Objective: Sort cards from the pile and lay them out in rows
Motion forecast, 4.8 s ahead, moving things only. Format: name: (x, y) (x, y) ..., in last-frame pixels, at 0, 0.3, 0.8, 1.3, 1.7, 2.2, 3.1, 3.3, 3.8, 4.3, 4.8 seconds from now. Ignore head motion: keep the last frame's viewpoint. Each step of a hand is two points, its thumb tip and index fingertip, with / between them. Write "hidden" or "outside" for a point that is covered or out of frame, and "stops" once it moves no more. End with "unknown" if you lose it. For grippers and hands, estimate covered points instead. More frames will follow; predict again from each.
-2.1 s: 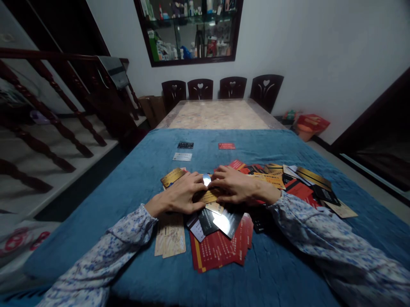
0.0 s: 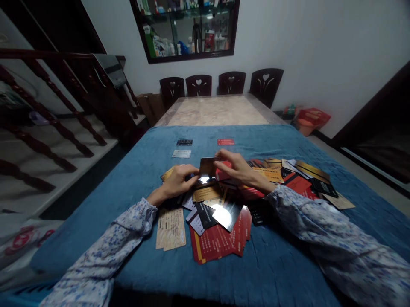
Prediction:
gold card: (208, 167) (205, 166) (202, 171) (203, 174) (203, 174) (205, 171) (213, 158) (216, 154) (223, 148) (227, 149) (227, 149)
left hand: (196, 177)/(200, 176) (196, 172)/(199, 170) (195, 173)/(199, 169) (195, 175)/(200, 170) (193, 179)/(199, 169) (194, 176)/(201, 163) (206, 167)/(211, 151) (211, 163)/(215, 149) (217, 156)/(219, 147) (219, 154)/(221, 151) (218, 154)/(220, 152)
right hand: (214, 163)/(213, 164) (208, 162)/(204, 161) (201, 173)/(202, 173) (211, 173)/(205, 170) (212, 173)/(205, 168) (213, 176)/(204, 163) (218, 166)/(216, 152) (222, 163)/(221, 150) (229, 155)/(228, 150) (232, 155)/(231, 149) (232, 153)/(231, 150)

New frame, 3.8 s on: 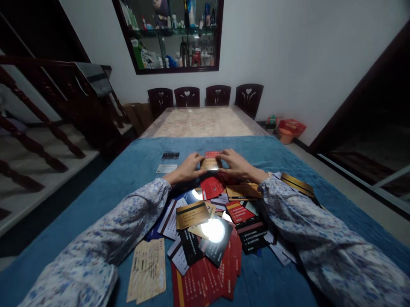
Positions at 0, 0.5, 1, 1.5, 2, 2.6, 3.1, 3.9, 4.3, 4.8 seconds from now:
left hand: (205, 171)/(207, 162) (207, 169)/(209, 165) (207, 168)/(209, 165) (206, 169)/(209, 166) (206, 169)/(209, 166) (207, 168)/(208, 168) (207, 169)/(209, 167) (200, 175)/(205, 170) (190, 187)/(195, 183) (179, 201)/(188, 195)
right hand: (217, 170)/(217, 164) (221, 168)/(220, 162) (221, 167)/(220, 163) (221, 166)/(219, 164) (221, 165)/(218, 164) (220, 165)/(218, 163) (221, 165)/(218, 164) (219, 165)/(215, 162) (207, 180)/(203, 178) (200, 214)/(194, 207)

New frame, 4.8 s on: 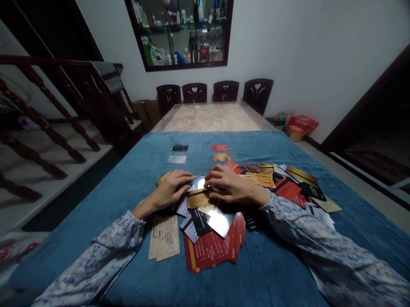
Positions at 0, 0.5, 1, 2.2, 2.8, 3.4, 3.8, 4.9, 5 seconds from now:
gold card: (201, 198) (201, 198) (205, 192) (211, 190) (212, 191) (215, 191) (216, 185) (219, 171) (218, 174)
left hand: (189, 186)/(197, 181) (191, 195)/(197, 191) (199, 199)/(204, 191) (207, 197)/(213, 190) (207, 196)/(206, 194) (208, 196)/(207, 195) (205, 186)/(206, 189) (203, 170)/(207, 166) (206, 172)/(209, 169)
right hand: (208, 196)/(203, 191) (207, 203)/(201, 198) (211, 193)/(211, 189) (216, 196)/(212, 189) (215, 194)/(216, 191) (218, 194)/(220, 195) (225, 187)/(220, 188) (218, 168)/(213, 162) (214, 173)/(210, 167)

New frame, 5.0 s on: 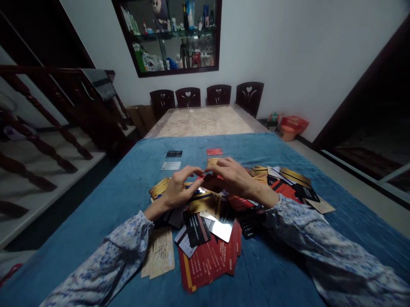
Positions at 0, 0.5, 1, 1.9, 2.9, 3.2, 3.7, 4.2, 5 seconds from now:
gold card: (212, 181) (206, 186) (201, 187) (209, 162) (217, 156) stops
left hand: (200, 179)/(203, 176) (198, 188)/(203, 186) (192, 191)/(198, 183) (200, 172)/(204, 160) (208, 164)/(211, 161) (208, 165)/(210, 164) (208, 165)/(210, 165) (208, 164)/(210, 165) (221, 172)/(213, 174)
right hand: (208, 179)/(204, 173) (206, 186)/(206, 182) (215, 191)/(210, 184) (218, 169)/(213, 157) (224, 162)/(222, 161) (225, 163)/(222, 163) (225, 163)/(221, 163) (226, 163)/(221, 164) (225, 166)/(224, 165)

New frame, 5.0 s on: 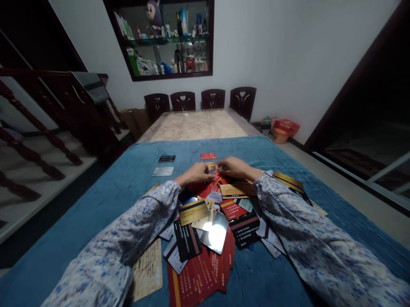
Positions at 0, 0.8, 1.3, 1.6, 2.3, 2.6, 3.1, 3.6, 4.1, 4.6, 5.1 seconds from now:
red card: (217, 177) (214, 175) (211, 173) (210, 173) (207, 172) (207, 171) (209, 171) (209, 167) (207, 162) (206, 159) (206, 155)
left hand: (214, 177)/(207, 180) (210, 176)/(208, 176) (206, 170)/(207, 172) unknown
right hand: (219, 172)/(218, 170) (219, 172)/(217, 170) (218, 177)/(212, 169) (218, 175)/(213, 174) (217, 170)/(213, 170) (217, 170)/(213, 170) (219, 171)/(216, 173) (219, 168)/(211, 160) (216, 167)/(210, 157) (216, 163)/(211, 153) (215, 160)/(211, 152)

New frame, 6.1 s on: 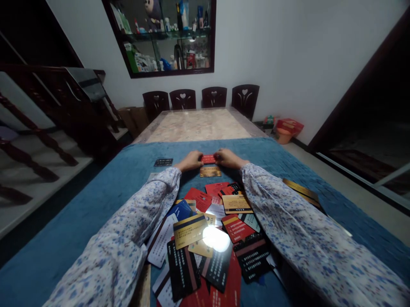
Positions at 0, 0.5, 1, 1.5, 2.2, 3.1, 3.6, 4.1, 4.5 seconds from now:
left hand: (201, 164)/(203, 162) (201, 164)/(202, 163) (201, 164)/(203, 162) (198, 165)/(203, 157) (188, 173)/(195, 165) (178, 208)/(185, 204) (177, 229)/(184, 219) (183, 251)/(188, 229) (183, 246)/(188, 230)
right hand: (217, 162)/(213, 159) (215, 162)/(214, 160) (215, 162)/(213, 160) (215, 163)/(214, 160) (213, 161)/(211, 156) (196, 195)/(191, 193) (197, 219)/(192, 213) (204, 238)/(193, 219) (204, 239)/(196, 225)

